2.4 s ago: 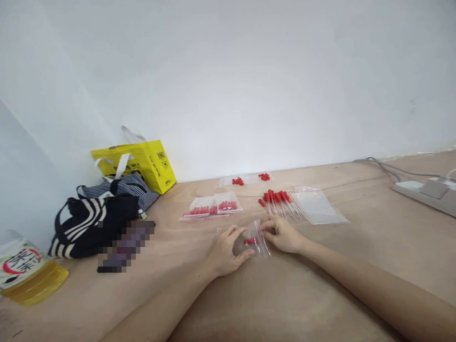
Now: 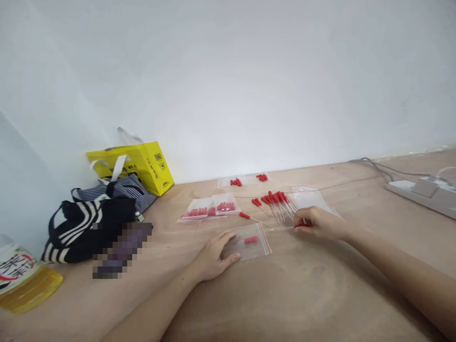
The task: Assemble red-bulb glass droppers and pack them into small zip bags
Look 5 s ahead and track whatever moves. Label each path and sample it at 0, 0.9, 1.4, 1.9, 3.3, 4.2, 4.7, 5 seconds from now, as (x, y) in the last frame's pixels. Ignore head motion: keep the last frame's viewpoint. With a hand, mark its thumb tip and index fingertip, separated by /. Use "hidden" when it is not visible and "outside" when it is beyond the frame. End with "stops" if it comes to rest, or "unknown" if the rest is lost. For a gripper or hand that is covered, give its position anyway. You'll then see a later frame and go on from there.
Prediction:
red-bulb glass dropper: (291, 228) (247, 238) stops
red-bulb glass dropper: (252, 219) (252, 219) (245, 219) (287, 218) (248, 235) stops
red-bulb glass dropper: hidden hidden hidden hidden hidden (279, 212) (264, 220) (253, 229)
right hand: (298, 230)/(300, 234) (263, 231)/(254, 222) (242, 223)/(241, 217) (292, 199)/(294, 198) (266, 236)/(262, 244) (276, 190)/(276, 193) (272, 210)/(276, 212) (260, 224)/(261, 224)

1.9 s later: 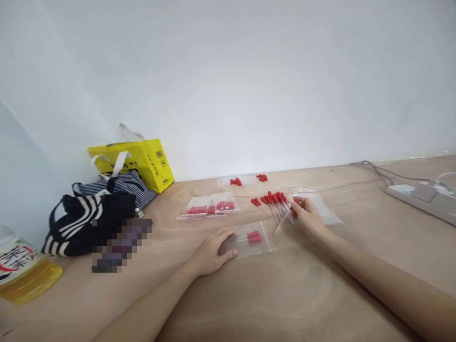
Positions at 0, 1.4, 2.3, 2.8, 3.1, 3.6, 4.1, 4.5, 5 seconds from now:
red-bulb glass dropper: (286, 219) (247, 234) (246, 233) (246, 234) (246, 235) (246, 235) (245, 233) (247, 232) hidden
red-bulb glass dropper: hidden hidden (278, 212) (264, 220) (252, 228) (245, 232) (245, 230) (246, 228) hidden
red-bulb glass dropper: (259, 208) (259, 208) (259, 208) (259, 208) (259, 208) (261, 208) (260, 197) (283, 216) (259, 235)
right hand: (292, 200)/(293, 198) (265, 236)/(261, 243) (276, 190)/(276, 193) (271, 210)/(275, 212) (259, 224)/(260, 224) (264, 211)/(265, 215) (255, 197)/(256, 194) (285, 207)/(289, 202) (267, 235)/(265, 237)

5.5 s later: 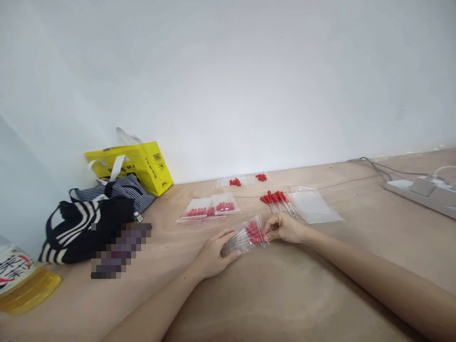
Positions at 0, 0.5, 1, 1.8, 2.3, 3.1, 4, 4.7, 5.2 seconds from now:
small clear zip bag: (247, 237) (248, 245) (251, 234) (252, 229) (251, 226) (251, 226) (249, 225) (249, 227) (254, 236)
left hand: (239, 253)/(240, 233) (238, 253)/(244, 237) (245, 252)/(238, 247) (240, 252)/(244, 240) (239, 241)/(240, 243) (241, 243)/(243, 242) (255, 241)/(253, 242) (242, 240)/(235, 243) (251, 236)/(245, 225)
right hand: (265, 240)/(266, 240) (271, 244)/(266, 228) (262, 250)/(257, 236) (270, 254)/(264, 237) (268, 235)/(271, 241) (270, 236)/(268, 239) (262, 236)/(265, 243) (267, 236)/(268, 242) (273, 251)/(275, 253)

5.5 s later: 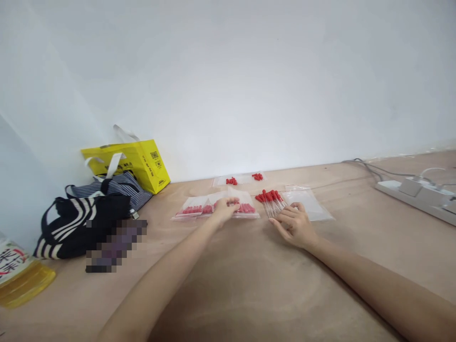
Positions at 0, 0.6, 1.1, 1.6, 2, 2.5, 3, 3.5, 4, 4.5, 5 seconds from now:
small clear zip bag: (311, 204) (307, 204) (303, 199) (287, 181) (216, 224) (221, 238) (224, 246) (234, 243) stops
red-bulb glass dropper: hidden hidden hidden hidden hidden hidden hidden hidden hidden (269, 205) (270, 218)
left hand: (241, 208)/(240, 203) (236, 233)/(238, 231) (232, 236)/(235, 236) (234, 229)/(235, 221) (218, 215)/(223, 209) (232, 263)/(232, 225) (240, 263)/(239, 229) (235, 254)/(237, 230) (236, 252)/(240, 232) (236, 252)/(240, 233) (237, 251)/(239, 229)
right hand: (274, 220)/(279, 228) (304, 201)/(312, 201) (312, 194)/(314, 197) (284, 189)/(281, 188) (231, 255)/(225, 246) (249, 246)/(243, 243) (250, 272)/(237, 248) (262, 279)/(242, 259) (268, 194)/(270, 193) (263, 195)/(270, 200) (276, 197)/(279, 207)

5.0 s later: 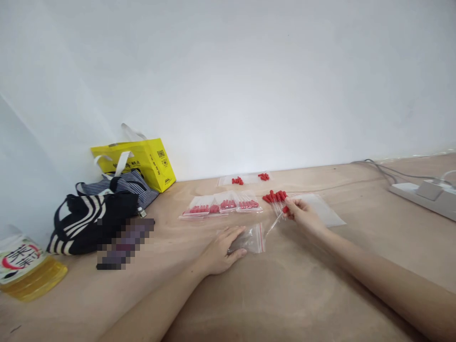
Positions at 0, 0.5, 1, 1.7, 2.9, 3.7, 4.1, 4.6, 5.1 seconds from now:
red-bulb glass dropper: (279, 219) (254, 238) (245, 246) stops
red-bulb glass dropper: hidden hidden hidden (290, 200) (245, 239) stops
red-bulb glass dropper: hidden hidden hidden hidden hidden (282, 199) (275, 222) (270, 225) (248, 236)
left hand: (246, 251)/(247, 229) (245, 251)/(246, 229) (240, 251)/(244, 237) (240, 252)/(244, 238) (240, 252)/(241, 228) stops
right hand: (286, 197)/(288, 207) (262, 237)/(263, 234) (261, 235)/(264, 233) (283, 187)/(285, 190) (264, 228)/(263, 230) (284, 181)/(283, 189) (283, 206)/(284, 214) (280, 210)/(282, 217) (261, 236)/(263, 235)

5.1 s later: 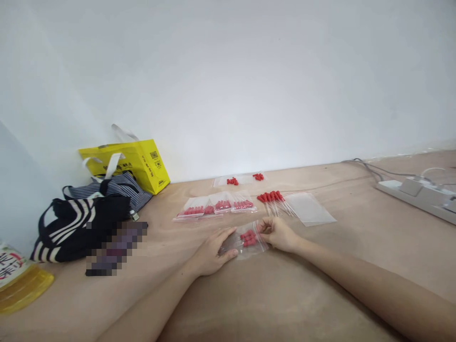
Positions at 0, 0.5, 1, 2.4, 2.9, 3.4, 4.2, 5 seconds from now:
red-bulb glass dropper: hidden (278, 201) (278, 204) (276, 220) (259, 232) (241, 237) hidden hidden
red-bulb glass dropper: hidden hidden hidden hidden hidden hidden (273, 204) (250, 225)
right hand: (256, 236)/(258, 235) (271, 194)/(272, 195) (269, 196)/(273, 197) (276, 216)/(280, 209) (264, 229)/(270, 228) (258, 238)/(260, 240) (282, 200)/(279, 200) (257, 225)/(253, 221)

